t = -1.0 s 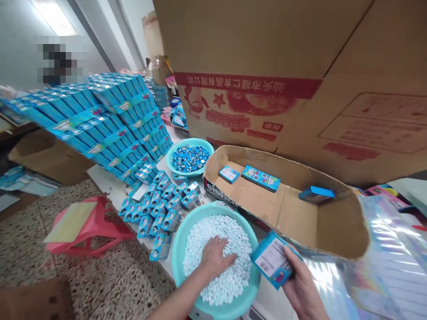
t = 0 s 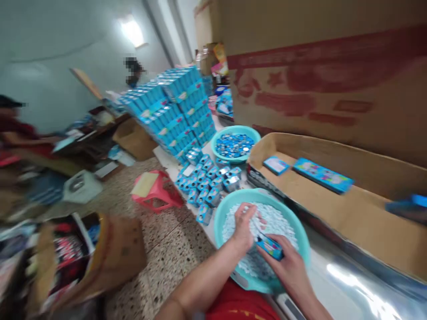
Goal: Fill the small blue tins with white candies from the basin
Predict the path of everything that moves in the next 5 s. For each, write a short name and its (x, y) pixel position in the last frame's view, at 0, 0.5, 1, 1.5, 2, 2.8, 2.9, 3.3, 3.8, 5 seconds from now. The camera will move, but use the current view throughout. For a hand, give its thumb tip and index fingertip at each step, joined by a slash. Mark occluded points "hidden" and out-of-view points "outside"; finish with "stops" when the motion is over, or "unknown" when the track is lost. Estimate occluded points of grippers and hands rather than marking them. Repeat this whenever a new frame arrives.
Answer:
small blue tin: (269, 246) (269, 242) (266, 236) (267, 235) (278, 239) (278, 240) (274, 243) (267, 244) (268, 241) (272, 236)
left hand: (257, 207)/(253, 209) (256, 206)/(253, 208) (257, 201)/(256, 208) (260, 203)/(262, 211) (254, 213)/(253, 215) (260, 217)/(257, 219) (262, 212)/(258, 214) (260, 203)/(257, 207) (261, 202)/(259, 206) (258, 204)/(260, 210)
right hand: (259, 246)/(264, 237) (255, 241)/(261, 233) (257, 236)/(261, 228) (257, 236)/(261, 226) (274, 242)/(279, 230) (273, 242)/(276, 232) (268, 242)/(271, 233) (263, 240)/(266, 230) (262, 237)/(265, 226) (268, 240)/(272, 228)

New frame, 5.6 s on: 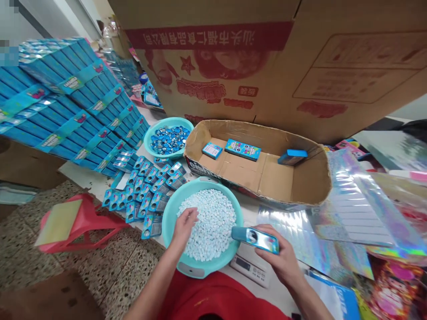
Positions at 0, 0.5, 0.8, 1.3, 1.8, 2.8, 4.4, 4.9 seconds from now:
small blue tin: (257, 239) (262, 241) (262, 241) (262, 241) (247, 230) (269, 249) (274, 240) (248, 251)
left hand: (196, 209)/(197, 208) (205, 220)/(204, 218) (207, 220)/(205, 219) (204, 222)/(203, 221) (207, 207)/(216, 208) (202, 222)/(202, 217) (206, 238)/(209, 230) (197, 231)/(200, 230)
right hand: (252, 244)/(253, 230) (280, 254)/(278, 235) (305, 250)/(294, 241) (275, 259)/(277, 241) (246, 237)/(249, 225) (268, 258)/(272, 246) (270, 249)/(276, 239) (243, 259)/(250, 247)

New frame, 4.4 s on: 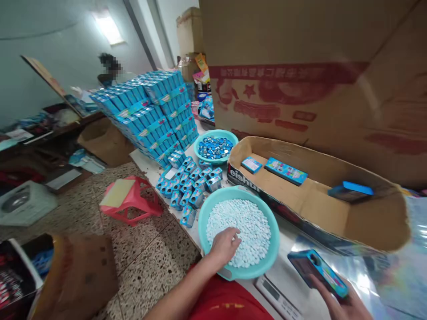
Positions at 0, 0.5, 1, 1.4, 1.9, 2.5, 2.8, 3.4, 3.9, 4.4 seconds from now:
small blue tin: (318, 274) (286, 269) (241, 229) (225, 198) (227, 177) (225, 181) stops
small blue tin: (252, 164) (252, 164) (252, 164) (252, 164) (252, 164) (256, 162) (285, 210) (274, 272) (258, 249) (246, 235)
left hand: (238, 243)/(240, 237) (229, 233)/(232, 234) (226, 215)/(235, 211) (221, 200)/(226, 194) (223, 178)/(223, 175) (224, 222)/(221, 209) (230, 217)/(226, 209) (250, 242)/(248, 232) (246, 203)/(244, 209) (249, 194)/(247, 200)
right hand: (312, 279)/(321, 275) (281, 272)/(288, 266) (237, 233)/(243, 228) (235, 219)/(247, 211) (262, 167)/(266, 167) (250, 166)/(257, 153) (279, 214)/(280, 197) (278, 257)/(275, 256) (250, 240)/(259, 240) (241, 228)/(247, 223)

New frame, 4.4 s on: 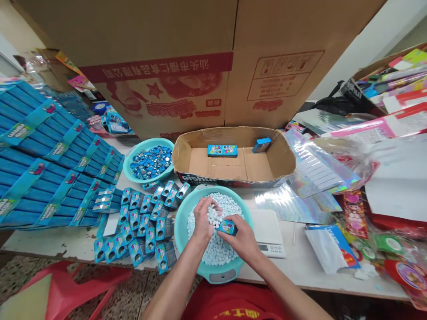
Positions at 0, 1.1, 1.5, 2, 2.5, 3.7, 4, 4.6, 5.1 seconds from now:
small blue tin: (227, 228) (225, 227) (237, 234) (236, 229) (223, 236) (226, 228) (226, 229) (235, 228) (272, 222)
left hand: (211, 197)/(212, 203) (216, 198)/(218, 206) (220, 200)/(221, 201) (222, 224)/(219, 224) (209, 205)/(208, 208) (211, 199)/(212, 210) (213, 197)/(213, 209) (213, 204)/(212, 211) (231, 156)/(232, 147)
right hand: (221, 230)/(223, 221) (220, 228)/(222, 218) (231, 235)/(235, 223) (232, 231)/(236, 222) (217, 237)/(219, 227) (221, 233)/(222, 221) (222, 232)/(225, 221) (235, 235)/(235, 220) (273, 220)/(274, 214)

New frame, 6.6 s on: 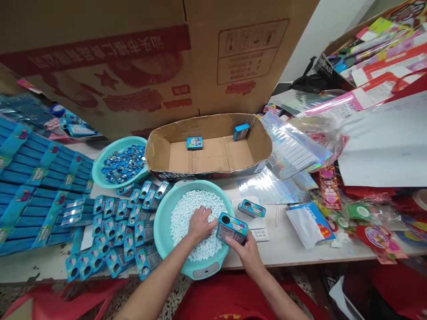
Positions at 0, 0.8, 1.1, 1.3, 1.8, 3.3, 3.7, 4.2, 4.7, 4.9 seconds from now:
small blue tin: (232, 229) (206, 228) (207, 227) (209, 225) (207, 224) (221, 221) (211, 222) (203, 227) (207, 227) (207, 226)
left hand: (214, 217)/(212, 213) (185, 202)/(188, 207) (186, 199)/(186, 205) stops
right hand: (226, 235)/(229, 223) (201, 235)/(201, 224) (202, 234)/(203, 221) (204, 232)/(204, 220) (203, 229)/(204, 217) (216, 227)/(219, 215) (209, 227)/(211, 217) (201, 233)/(200, 222) (205, 234)/(204, 221) (206, 231)/(205, 218)

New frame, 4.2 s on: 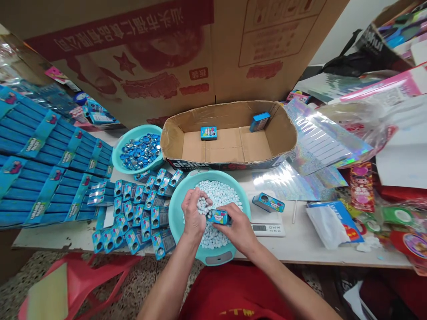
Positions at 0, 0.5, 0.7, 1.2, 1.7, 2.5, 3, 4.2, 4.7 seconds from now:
small blue tin: (269, 203) (269, 203) (269, 203) (269, 203) (269, 203) (269, 203) (269, 203) (267, 191) (115, 205)
small blue tin: (218, 217) (222, 217) (222, 216) (225, 213) (239, 227) (332, 245) (330, 245) (297, 224) hidden
left hand: (199, 189)/(199, 197) (207, 187)/(206, 194) (208, 186)/(206, 194) (190, 180)/(196, 193) (206, 182)/(209, 192) (270, 170)/(265, 182) (265, 168)/(259, 179) (269, 196)/(267, 187) (111, 208)/(96, 204)
right hand: (216, 222)/(215, 212) (220, 223)/(220, 211) (221, 221)/(221, 208) (220, 221)/(224, 207) (236, 236)/(239, 220) (329, 245)/(332, 240) (326, 245)/(328, 238) (292, 222)/(296, 217) unknown

